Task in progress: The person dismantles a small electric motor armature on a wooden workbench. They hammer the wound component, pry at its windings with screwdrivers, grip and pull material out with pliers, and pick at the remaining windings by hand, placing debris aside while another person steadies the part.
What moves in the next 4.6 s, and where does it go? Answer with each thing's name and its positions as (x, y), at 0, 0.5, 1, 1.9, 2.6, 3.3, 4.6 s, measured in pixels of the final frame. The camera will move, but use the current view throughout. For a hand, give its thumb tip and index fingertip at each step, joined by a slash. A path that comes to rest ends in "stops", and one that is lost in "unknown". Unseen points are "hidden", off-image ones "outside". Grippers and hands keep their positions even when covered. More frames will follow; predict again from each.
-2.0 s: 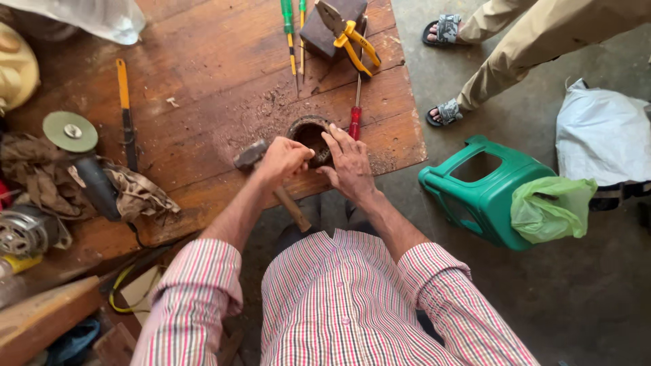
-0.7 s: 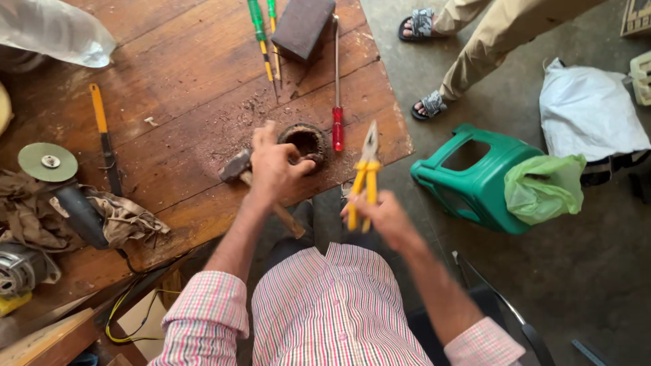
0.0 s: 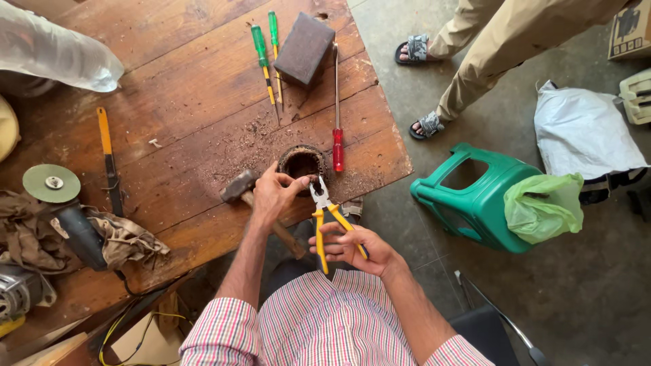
yellow-handled pliers: (325, 210) (328, 211) (324, 204) (335, 222) (332, 211) (327, 218) (327, 217)
bundle of copper windings: (311, 180) (314, 179) (313, 183) (325, 204) (318, 193) stops
left hand: (309, 176)/(290, 174) (311, 184)/(299, 187) (315, 168)/(299, 165) (328, 142)/(319, 139) (323, 135)/(311, 135) (322, 145)/(312, 138) (318, 136)/(308, 133)
right hand: (339, 239)/(319, 228) (340, 238)/(319, 220) (343, 220)/(314, 215) (330, 239)/(332, 234) (342, 235)/(326, 241) (322, 234)/(326, 224) (322, 237)/(324, 246)

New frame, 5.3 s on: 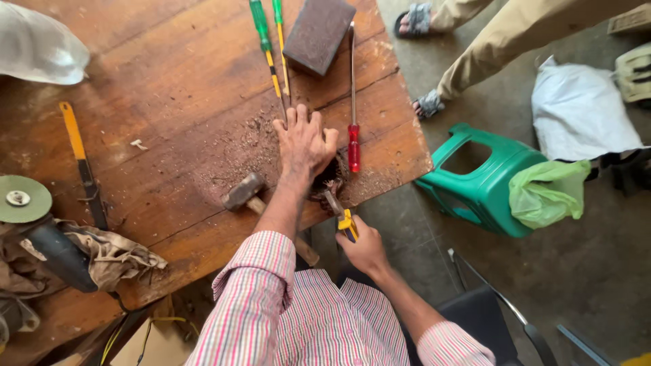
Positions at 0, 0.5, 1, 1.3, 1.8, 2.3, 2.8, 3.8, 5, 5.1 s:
yellow-handled pliers: (345, 220) (347, 205) (339, 203) (331, 199) (334, 206) (328, 201) (329, 201) (332, 195) (391, 139) (391, 139)
bundle of copper windings: (330, 191) (328, 178) (316, 179) (314, 182) (316, 181) (307, 179) (304, 179) (302, 162) (345, 210) (353, 215)
left hand: (332, 128)/(318, 121) (336, 184)/(329, 180) (324, 180)/(315, 179) (321, 185)/(311, 196) (322, 184)/(308, 184) (318, 179)/(301, 173) (313, 176)/(302, 177) (297, 171)/(292, 169) (337, 203)/(332, 218) (347, 212)/(343, 225)
right hand: (336, 229)/(346, 223) (343, 225)/(335, 234) (335, 212)/(322, 226) (327, 213)/(331, 215) (327, 222)/(313, 224) (316, 215)/(318, 230) (329, 219)/(313, 221) (323, 213)/(332, 200) (355, 233)/(334, 193) (362, 235)/(342, 191)

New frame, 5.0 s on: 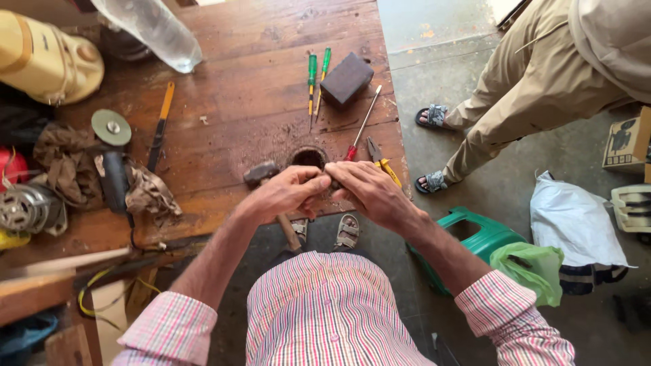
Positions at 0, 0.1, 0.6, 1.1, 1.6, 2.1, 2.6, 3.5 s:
bundle of copper windings: (332, 183) (335, 183) (362, 205) (365, 198) (362, 204) (331, 220) (324, 249) (315, 279)
left hand: (328, 178)/(322, 194) (332, 179)/(327, 195) (351, 212)/(345, 206) (358, 200)/(348, 204) (345, 210)/(342, 205) (322, 211)/(319, 230) (304, 254)/(308, 244) (299, 269)/(302, 291)
right hand: (333, 197)/(326, 162) (337, 196)/(332, 161) (365, 197)/(357, 210) (368, 210)/(372, 181) (376, 189)/(364, 197) (332, 232)/(343, 215) (348, 253)/(342, 257) (310, 300)/(327, 284)

